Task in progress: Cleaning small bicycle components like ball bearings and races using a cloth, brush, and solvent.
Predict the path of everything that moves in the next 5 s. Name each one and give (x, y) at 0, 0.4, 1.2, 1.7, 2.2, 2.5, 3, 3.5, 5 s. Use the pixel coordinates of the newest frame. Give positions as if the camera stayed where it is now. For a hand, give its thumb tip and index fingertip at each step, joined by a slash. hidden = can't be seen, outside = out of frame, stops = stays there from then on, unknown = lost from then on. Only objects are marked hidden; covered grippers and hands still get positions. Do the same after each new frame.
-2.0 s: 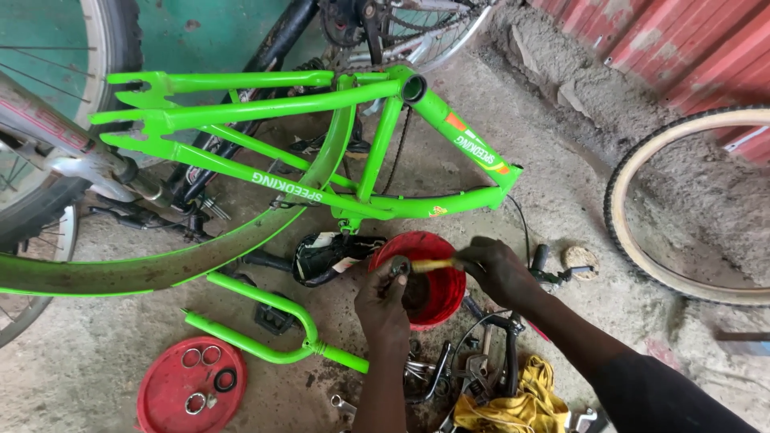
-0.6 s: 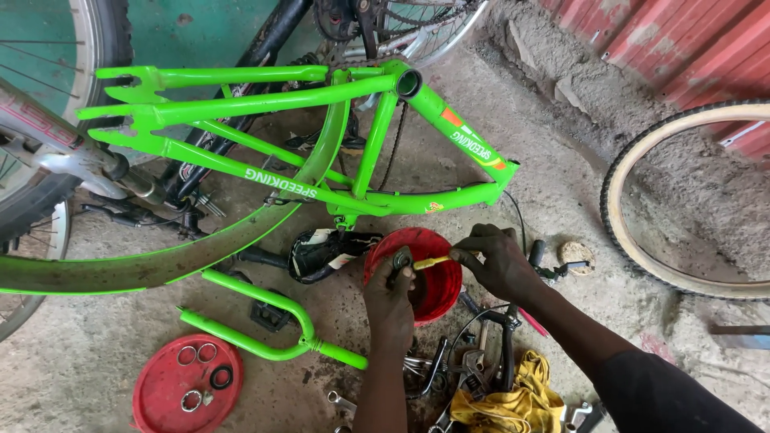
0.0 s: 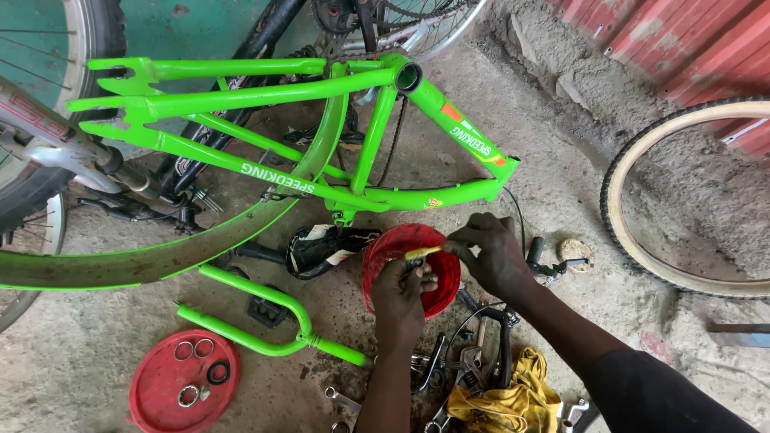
small dark metal bearing race: (413, 262) (406, 262) (401, 260) (402, 270) (405, 266) (406, 271) (396, 262) (391, 271) outside
small yellow brush: (426, 251) (430, 254) (431, 252) (426, 252) (444, 246) (429, 257) (437, 248) (418, 286) hidden
left hand: (415, 271)/(423, 262) (409, 269)/(414, 260) (406, 266)/(408, 261) (418, 267)/(421, 262) (412, 270)/(411, 277) (413, 269)/(408, 259) (404, 268)/(403, 262) (402, 266)/(396, 268) outside
right hand: (442, 248)/(449, 246) (446, 248)/(453, 245) (449, 244)/(455, 244) (443, 246)/(449, 247) (459, 241)/(466, 242) (450, 251)/(457, 250) (452, 245)/(459, 247) (462, 274)/(461, 258) unknown

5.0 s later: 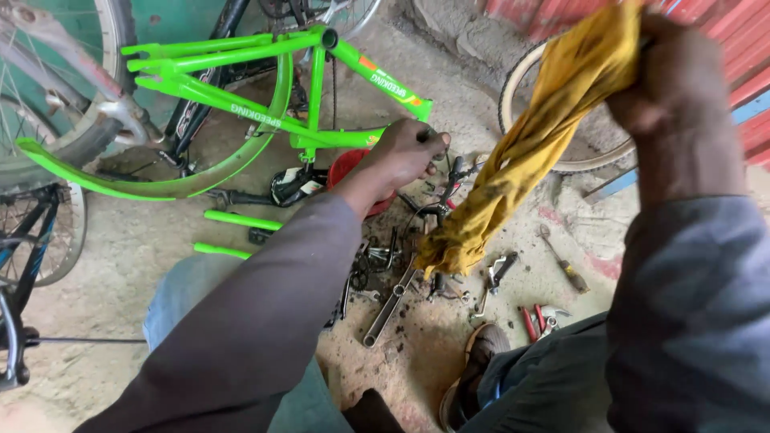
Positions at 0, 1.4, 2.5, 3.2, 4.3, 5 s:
small dark metal bearing race: (438, 149) (420, 117) (433, 92) (460, 99) hidden (413, 87)
stained yellow cloth: (529, 138) (425, 156) (429, 189) (441, 173) (428, 163) (410, 166)
left hand: (447, 136)/(431, 154) (422, 99)/(422, 108) (433, 89)/(446, 78) (456, 160)/(444, 162) (431, 88)/(430, 102) (414, 95)/(416, 77)
right hand: (631, 27)/(621, 21) (433, 95)/(421, 103) (428, 108)/(425, 111) (471, 91)/(460, 97) (465, 88)/(454, 105) (428, 102)/(419, 128)

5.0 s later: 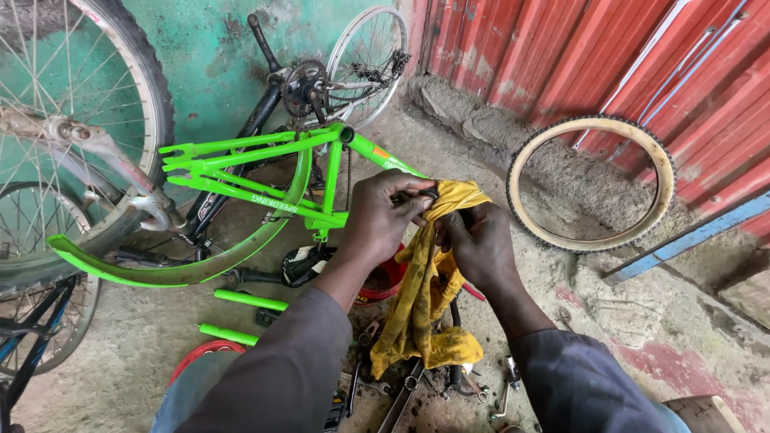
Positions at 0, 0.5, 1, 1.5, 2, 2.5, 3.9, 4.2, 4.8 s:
stained yellow cloth: (426, 274) (430, 272) (427, 276) (435, 278) (429, 280) (441, 275) (418, 274) (420, 273) (431, 277)
left hand: (429, 201)/(431, 185) (417, 190)/(426, 175) (430, 193)/(425, 179) (437, 202)/(433, 190) (429, 195)/(432, 186) (422, 198)/(425, 188) (428, 207)/(427, 184) (436, 197)/(430, 180) (434, 211)/(432, 210)
right hand: (443, 209)/(434, 233) (460, 188)/(444, 201) (437, 194)/(431, 205) (452, 190)/(448, 211) (452, 193)/(444, 215) (470, 192)/(462, 205) (434, 198)/(436, 194) (436, 191)/(442, 187) (440, 211)/(438, 198)

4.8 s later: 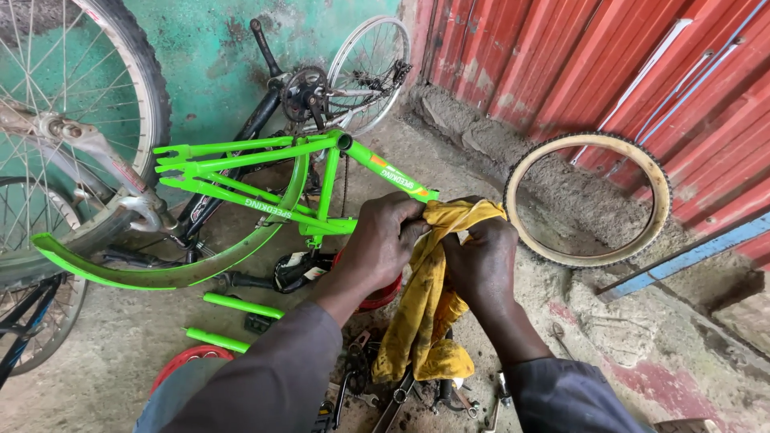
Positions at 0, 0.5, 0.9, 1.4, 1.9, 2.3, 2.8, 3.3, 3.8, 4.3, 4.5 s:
small dark metal bearing race: (427, 208) (427, 216) (418, 209) (426, 217) (427, 209) (441, 198) (495, 201) (515, 194) (465, 221) (443, 198) (443, 206)
stained yellow cloth: (425, 289) (444, 282) (453, 259) (455, 278) (429, 294) (423, 295) (449, 300) (467, 292) (433, 297) (433, 290) (428, 291)
left hand: (430, 222)/(428, 221) (424, 218)/(431, 209) (416, 206)/(425, 200) (424, 217)/(433, 192) (428, 230)/(435, 185) (435, 219)/(426, 187) (465, 255)/(460, 254) (470, 270)/(470, 251) (454, 213)/(449, 213) (438, 210)/(437, 204) (443, 216)/(434, 211)
right hand: (436, 222)/(435, 210) (493, 190)/(466, 215) (513, 188)/(501, 189) (486, 195)/(474, 184) (433, 215)/(421, 211) (444, 216)/(433, 201) (509, 197)/(489, 199) (516, 194)/(504, 200) (489, 207)/(470, 204) (458, 208)/(458, 205) (448, 213)/(447, 211)

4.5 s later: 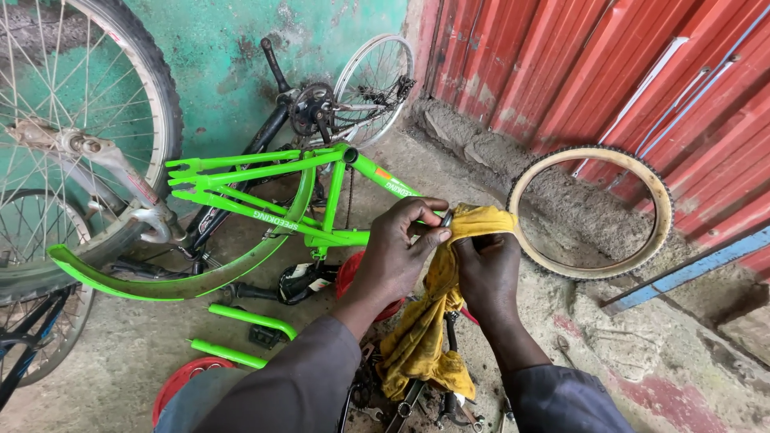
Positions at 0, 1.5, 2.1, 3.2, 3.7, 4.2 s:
small dark metal bearing race: (446, 219) (433, 218) (436, 242) (418, 215) (422, 221) (431, 221)
stained yellow cloth: (433, 303) (439, 302) (433, 315) (444, 289) (455, 288) (443, 294)
left hand: (447, 229)/(438, 224) (435, 232)/(435, 209) (445, 255)/(447, 227) (413, 212)/(417, 215) (417, 216)/(424, 223) (432, 223)/(431, 207)
right hand: (452, 226)/(450, 224) (443, 240)/(444, 231) (444, 246)/(427, 242) (474, 229)/(467, 218) (455, 228)/(448, 216) (440, 231)/(431, 218)

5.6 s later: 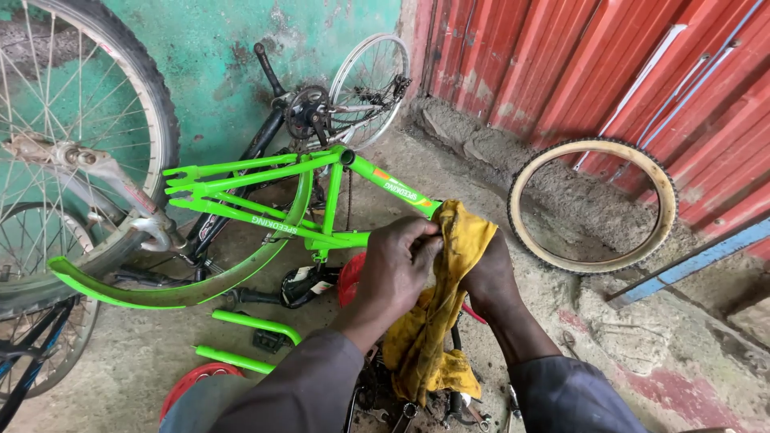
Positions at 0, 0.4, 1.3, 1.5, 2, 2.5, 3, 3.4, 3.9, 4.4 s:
small dark metal bearing race: hidden (442, 229) (485, 212) (473, 205) (421, 221) (429, 217) (429, 211) (430, 219) (410, 204) (366, 181)
stained yellow cloth: (438, 303) (441, 304) (497, 236) (471, 279) (443, 290) (443, 293) (448, 291) (445, 294) (445, 295) (422, 282)
left hand: (437, 238)/(436, 231) (456, 254)/(445, 228) (460, 316)/(476, 250) (458, 274)/(464, 271) (415, 216)/(425, 212) (428, 224)/(429, 202) (427, 222)/(424, 198) (430, 225)/(429, 199) (406, 207)/(409, 185) (366, 188)/(365, 168)
right hand: (437, 227)/(427, 213) (433, 228)/(424, 213) (440, 227)/(431, 211) (446, 227)/(436, 209) (437, 235)/(426, 218) (438, 238)/(427, 220) (442, 236)/(430, 217) (442, 232)/(430, 214) (453, 234)/(439, 215) (492, 219)/(476, 211)

